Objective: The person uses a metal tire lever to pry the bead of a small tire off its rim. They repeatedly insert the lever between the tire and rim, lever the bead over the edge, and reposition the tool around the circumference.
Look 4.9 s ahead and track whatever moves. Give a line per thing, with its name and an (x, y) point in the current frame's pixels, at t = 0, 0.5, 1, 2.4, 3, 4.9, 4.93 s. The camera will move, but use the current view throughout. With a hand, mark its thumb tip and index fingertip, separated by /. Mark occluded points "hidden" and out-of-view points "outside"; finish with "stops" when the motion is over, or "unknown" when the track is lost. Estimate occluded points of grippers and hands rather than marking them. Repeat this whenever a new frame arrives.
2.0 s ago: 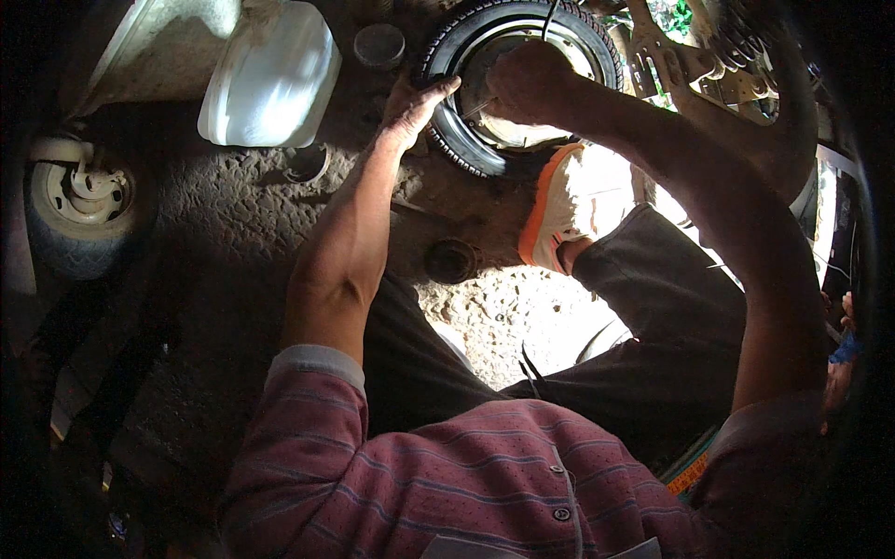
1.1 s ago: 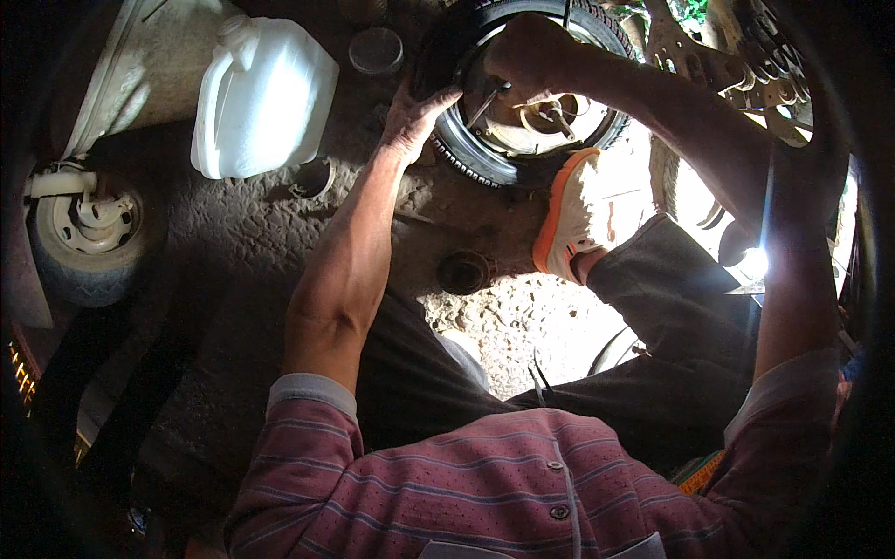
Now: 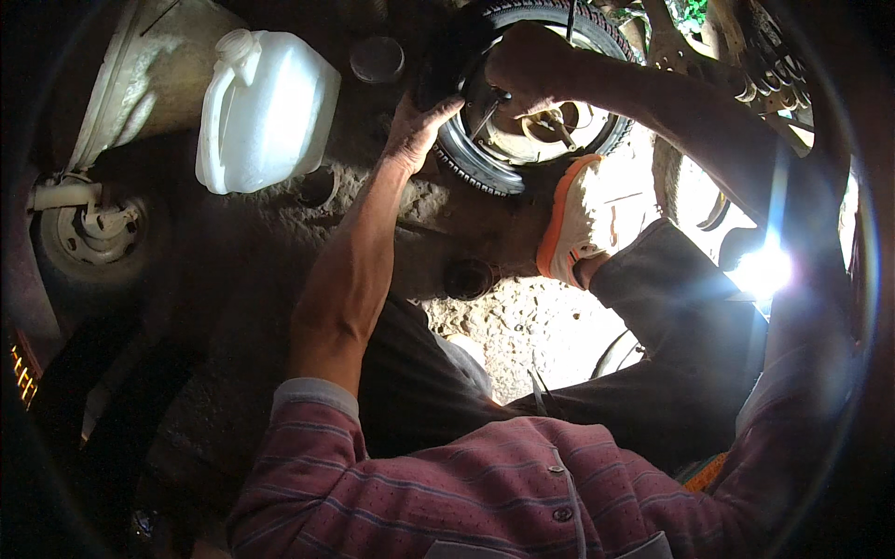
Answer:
metal tire lever with dark handle: (492, 110) (492, 112) (492, 126) (496, 155) (468, 179) (438, 178) (438, 178)
left hand: (461, 100)/(447, 76) (461, 100)/(446, 76) (463, 103)/(445, 75) (464, 97)/(454, 83) (461, 98)/(454, 84) (475, 56)/(465, 49) (473, 54)/(462, 48)
right hand: (518, 107)/(512, 78) (511, 111)/(513, 82) (506, 118)/(514, 104) (490, 173)/(494, 180) (454, 205)/(471, 184) (402, 204)/(422, 192) (402, 204)/(422, 191)

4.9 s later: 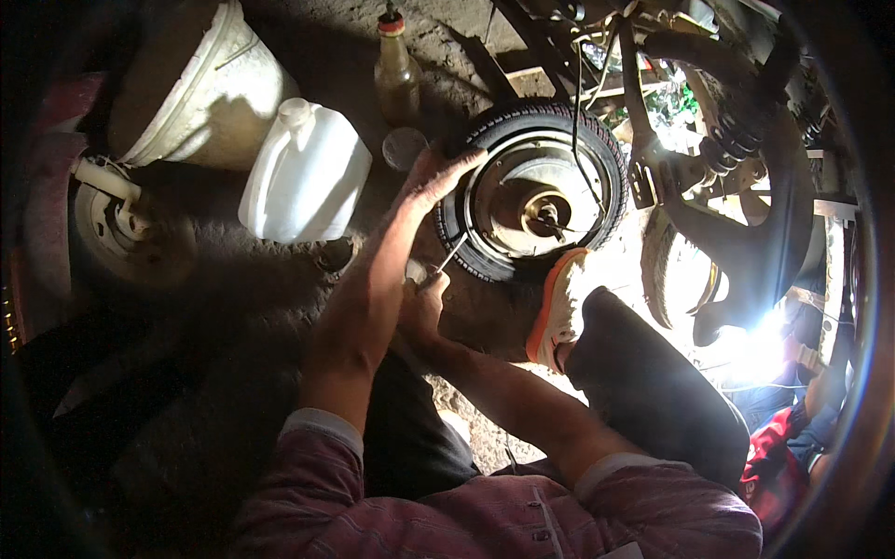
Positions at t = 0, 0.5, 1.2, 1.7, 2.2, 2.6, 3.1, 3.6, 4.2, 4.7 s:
metal tire lever with dark handle: (445, 263) (444, 262) (464, 272) (469, 327) (533, 292) (529, 297) (535, 289) (522, 283) (537, 229) (529, 230)
left hand: (485, 154)/(477, 147) (482, 153)/(465, 140) (469, 167)/(444, 161) (469, 165)/(449, 155) (469, 165)/(438, 155) (467, 194)/(453, 182) (445, 207)/(433, 199) (441, 254)/(424, 212) (477, 212)/(435, 196) (478, 208)/(443, 186)
right hand: (410, 282)/(428, 273) (408, 280)/(426, 269) (445, 298)/(455, 285) (461, 371)/(474, 343) (539, 309)/(541, 294) (546, 312)/(549, 295) (556, 305)/(552, 285) (541, 296)/(537, 279) (554, 265)/(553, 256) (542, 261)/(548, 259)

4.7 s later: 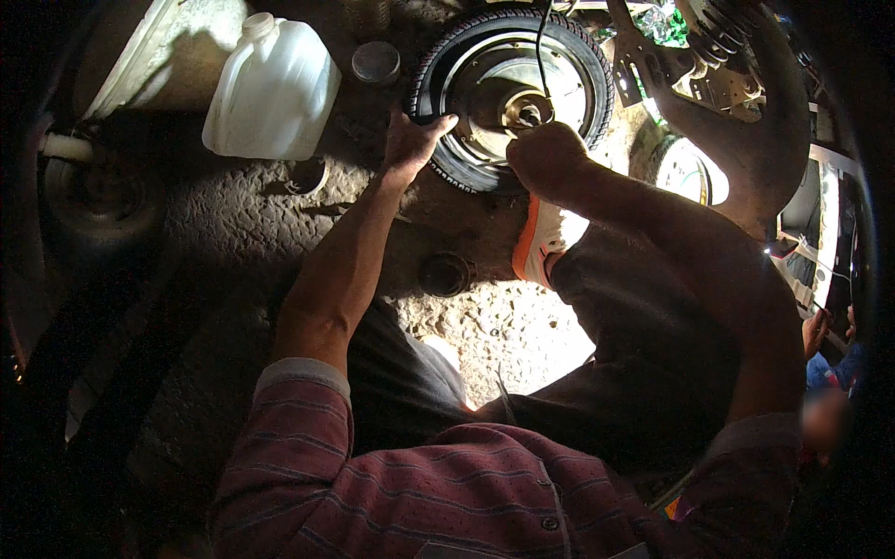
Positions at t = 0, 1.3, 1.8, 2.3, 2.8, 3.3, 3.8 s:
metal tire lever with dark handle: (510, 134) (494, 145) (493, 145) (470, 142) (478, 200) (472, 200) (456, 192)
left hand: (455, 116)/(417, 98) (454, 122)/(427, 99) (459, 121)/(427, 93) (457, 123)/(425, 92) (458, 120)/(431, 98) (446, 134)/(444, 109) (433, 139)/(437, 127)
right hand: (526, 166)/(532, 164) (525, 135)/(499, 120) (519, 138)/(486, 120) (491, 176)/(490, 167) (461, 241)/(466, 216) (450, 231)/(446, 215) (418, 218)/(425, 208)

